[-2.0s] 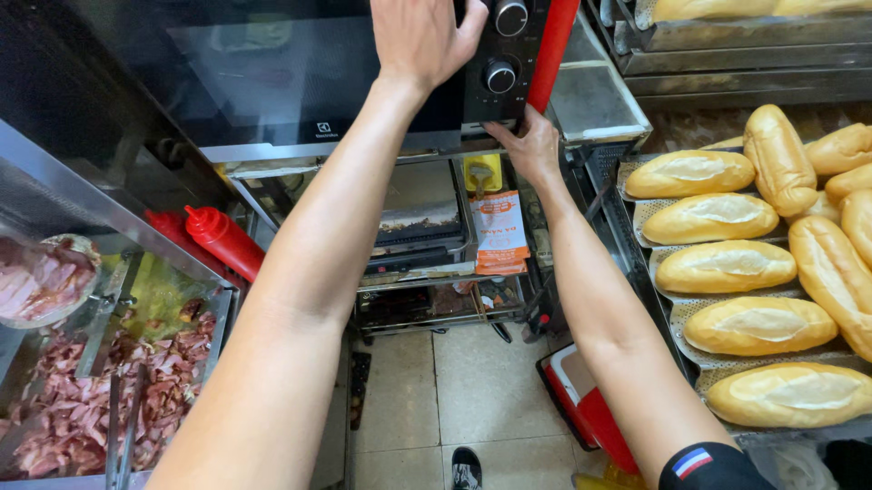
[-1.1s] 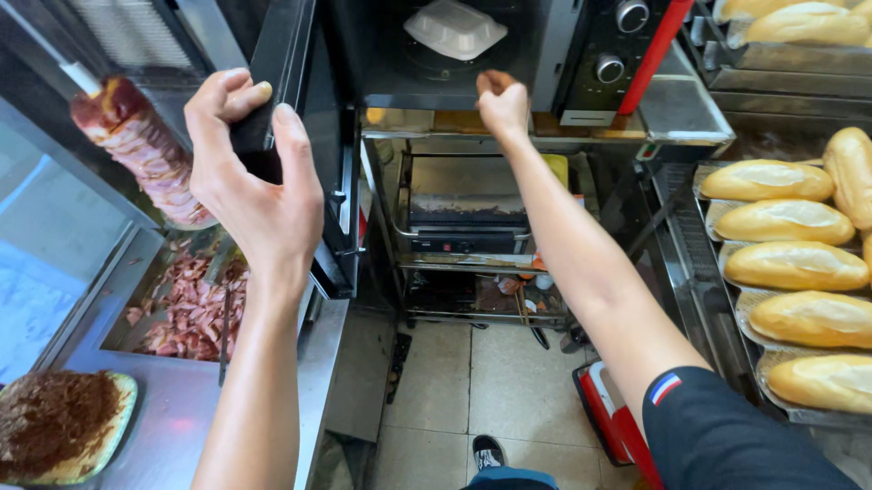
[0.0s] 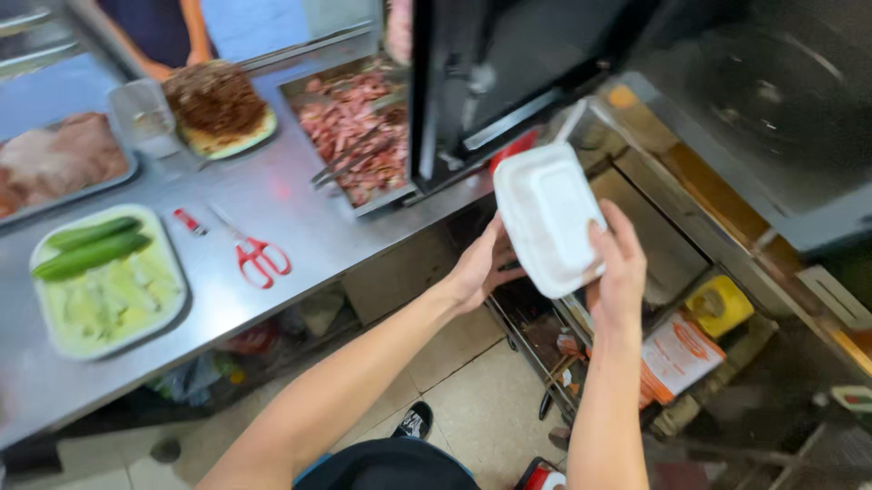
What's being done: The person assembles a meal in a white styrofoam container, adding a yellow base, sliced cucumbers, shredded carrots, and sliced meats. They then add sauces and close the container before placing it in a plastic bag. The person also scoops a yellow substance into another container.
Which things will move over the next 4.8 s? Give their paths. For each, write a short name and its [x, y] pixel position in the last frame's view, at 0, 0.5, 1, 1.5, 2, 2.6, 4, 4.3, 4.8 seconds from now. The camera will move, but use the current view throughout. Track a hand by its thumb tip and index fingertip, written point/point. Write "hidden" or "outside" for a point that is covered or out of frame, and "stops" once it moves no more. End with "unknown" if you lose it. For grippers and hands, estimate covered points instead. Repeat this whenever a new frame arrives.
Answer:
white styrofoam clamshell container: [549, 218] [148, 335] outside outside outside outside outside outside outside
left hand: [496, 218]/[525, 218] [136, 325]/[175, 290] outside outside outside outside outside outside outside
right hand: [594, 226]/[599, 201] [208, 393]/[188, 301] [62, 335]/[60, 340] outside/[17, 300] [19, 301]/[25, 280] outside outside outside outside

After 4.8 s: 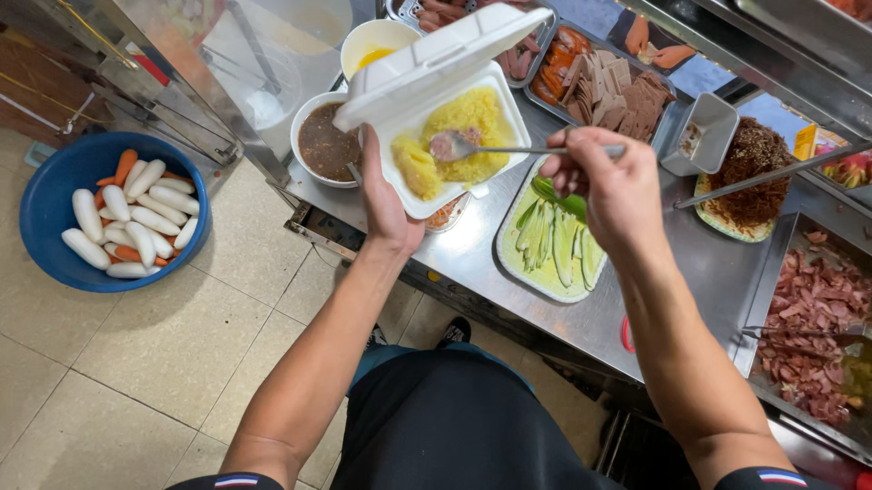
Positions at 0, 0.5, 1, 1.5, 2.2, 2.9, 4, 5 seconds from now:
white styrofoam clamshell container: [439, 112] [439, 122] [445, 125] [412, 100] [393, 93] [584, 111] [713, 240] [713, 240]
long metal pate spoon: [515, 150] [578, 115] [559, 127] [495, 174] [484, 168] hidden [546, 115] [546, 115]
red-handled scissors: [628, 331] [628, 331] [628, 331] [628, 331] [628, 331] [628, 331] [790, 278] [713, 319]
left hand: [364, 133]/[396, 99] [366, 134]/[407, 105] [373, 132]/[412, 109] [354, 131]/[392, 102] [343, 121]/[385, 95] [444, 129]/[481, 116] [590, 216]/[572, 210] [587, 213]/[584, 214]
right hand: [573, 136]/[552, 143] [629, 100]/[607, 111] [608, 111]/[587, 123] [546, 166]/[528, 174] [530, 235]/[525, 212] [597, 185]/[603, 176] [652, 289]/[662, 274] [637, 336]/[615, 320]

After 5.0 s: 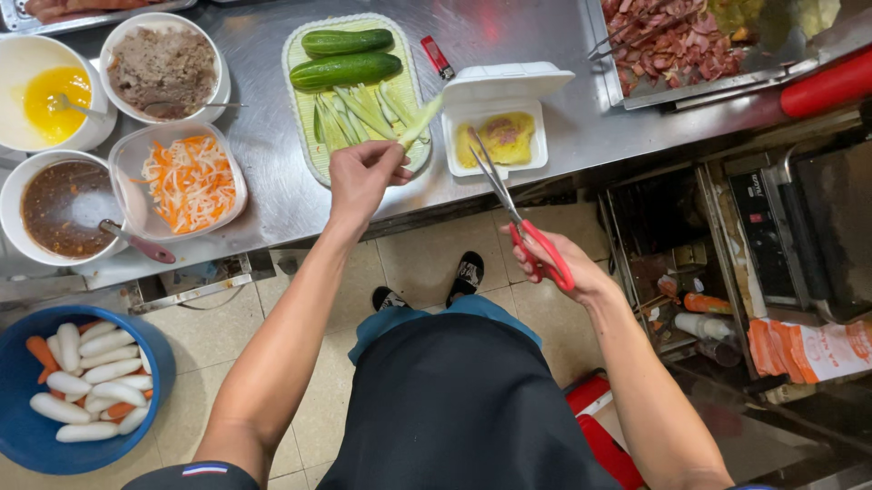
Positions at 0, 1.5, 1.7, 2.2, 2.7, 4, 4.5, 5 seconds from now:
white styrofoam clamshell container: [496, 120] [496, 120] [496, 120] [496, 120] [522, 102] [350, 56] [141, 68] outside
red-handled scissors: [519, 220] [517, 201] [520, 210] [574, 181] [585, 99] [554, 132] stops
cucumber strip: [421, 122] [472, 144] [462, 135] [485, 132] [489, 127] [373, 108] [230, 90] [135, 239]
metal tongs: [629, 30] [629, 30] [629, 30] [629, 30] [629, 30] [661, 8] [568, 46] [98, 263]
left hand: [397, 147]/[402, 147] [448, 148]/[451, 154] [447, 141]/[449, 148] [437, 140]/[424, 146] [437, 110]/[443, 124] [296, 102]/[344, 81] [122, 120]/[177, 71] [32, 296]/[80, 228]
right hand: [525, 236]/[506, 227] [513, 208]/[496, 221] [517, 215]/[493, 228] [556, 198]/[549, 196] [549, 115]/[541, 112] [594, 37]/[601, 40] [567, 89]/[596, 60] [303, 168]/[298, 141]

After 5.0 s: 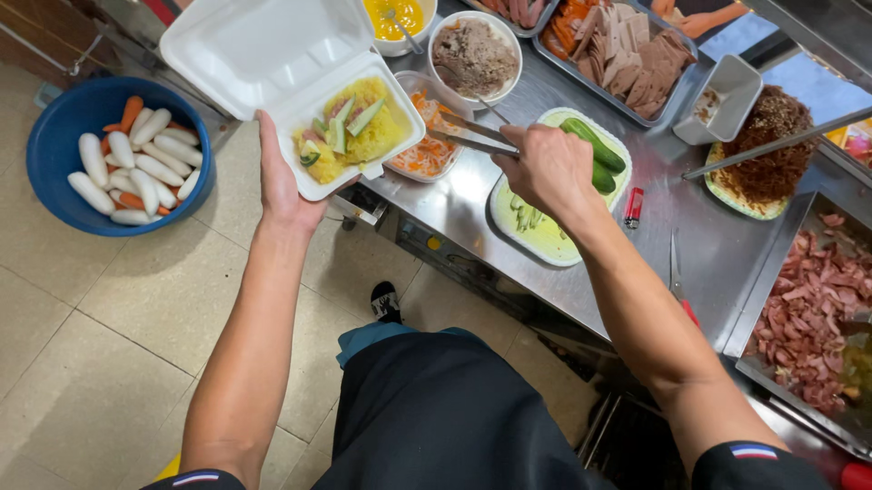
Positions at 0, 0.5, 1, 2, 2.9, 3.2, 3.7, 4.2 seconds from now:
white styrofoam clamshell container: [307, 88] [274, 127] [295, 124] [391, 90] [434, 35] [418, 18] [477, 21] [440, 5]
cucumber strip: [346, 122] [320, 159] [334, 152] hidden hidden hidden hidden hidden
metal tongs: [477, 135] [428, 139] [469, 134] [519, 139] [578, 65] [594, 50] [586, 81] [610, 72]
bunch of shredded carrot and radish: [431, 120] [394, 126] [394, 104] [414, 131] [455, 75] [446, 66] [499, 85] [472, 55]
pink pork roll slice: hidden hidden hidden hidden [552, 40] [566, 21] [492, 61] [440, 63]
left hand: [259, 110]/[316, 88] [235, 156]/[289, 131] [253, 148]/[309, 124] [335, 102]/[383, 88] [378, 52]/[426, 48] [374, 53]/[421, 45] [428, 38]/[472, 35] [391, 28]/[435, 24]
right hand: [497, 160]/[505, 139] [461, 153]/[455, 132] [514, 159]/[514, 135] [554, 188]/[564, 142] [575, 95]/[592, 79] [592, 81]/[603, 65] [607, 125]/[613, 95] [612, 101]/[624, 87]

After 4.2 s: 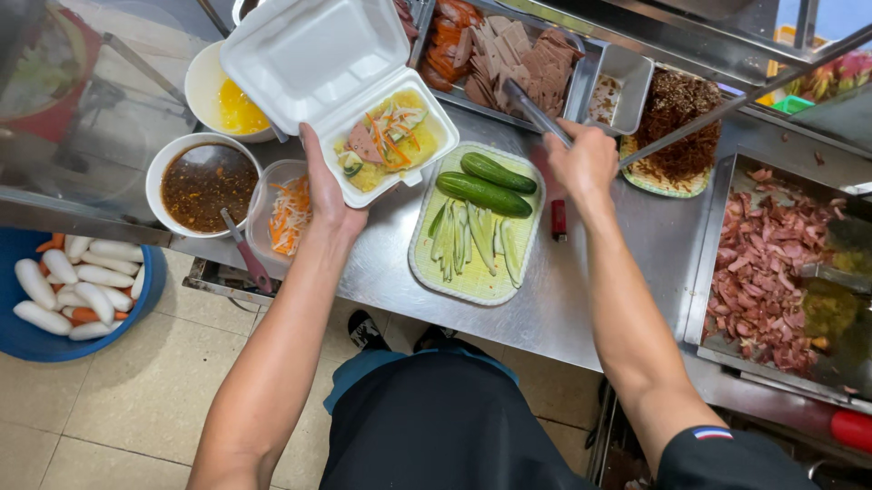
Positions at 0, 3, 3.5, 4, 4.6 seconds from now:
white styrofoam clamshell container: [343, 95] [368, 72] [367, 72] [365, 83] [375, 82]
metal tongs: [537, 114] outside outside outside [525, 145]
bunch of shredded carrot and radish: [392, 129] [412, 137] [411, 134] [406, 140] hidden
pink pork roll slice: [510, 87] [410, 116] [410, 116] [409, 123] hidden
clump of pale shredded meat: hidden outside outside [425, 15] [407, 131]
left hand: [301, 128]/[349, 108] [315, 104]/[368, 87] [316, 105]/[366, 87] [315, 119]/[369, 100] [321, 109]/[373, 93]
right hand: [550, 136]/[559, 119] outside outside outside [551, 186]/[556, 136]

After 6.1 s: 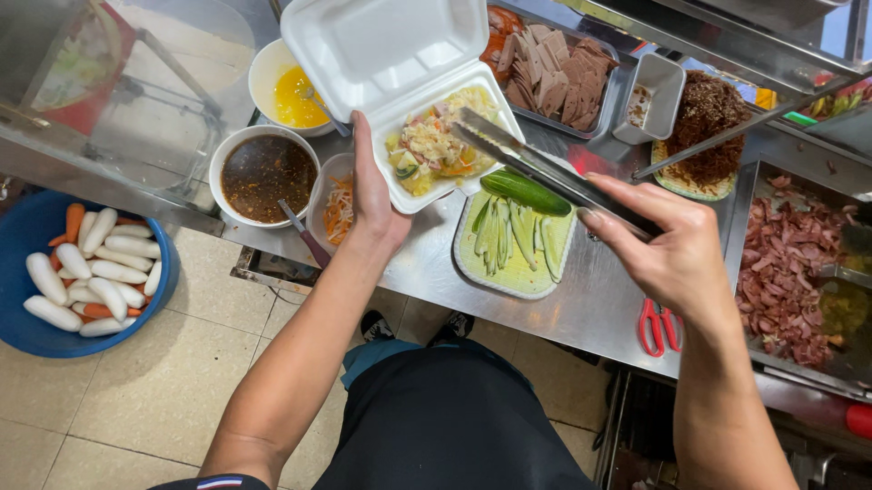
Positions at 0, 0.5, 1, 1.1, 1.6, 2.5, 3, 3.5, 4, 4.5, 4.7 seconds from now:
white styrofoam clamshell container: [406, 93] [413, 89] [430, 95] [437, 96] [506, 111] outside outside outside outside [826, 337] [760, 309]
metal tongs: [552, 171] [522, 192] [555, 187] [551, 199] [615, 213] [593, 206] [593, 206] [593, 206] [593, 206] [593, 206] hidden
clump of pale shredded meat: [433, 139] [434, 138] [443, 147] [447, 149] [507, 171] [818, 357] outside outside outside [778, 375] [714, 346]
red squeeze bottle: [860, 421] [860, 421] [860, 421] [860, 421] [860, 421] [860, 421] [860, 421] [860, 421] [860, 421] [860, 421] outside
left hand: [354, 118]/[407, 101] [359, 115]/[408, 101] [375, 117]/[420, 105] [380, 120]/[425, 105] [453, 126]/[496, 123] [846, 291]/[853, 315] outside outside outside [800, 335]/[808, 338] [722, 312]/[730, 310]
right hand: [586, 220]/[589, 175] [546, 236]/[552, 195] [580, 236]/[595, 196] [584, 248]/[597, 206] [623, 244]/[640, 238] outside outside outside outside outside outside

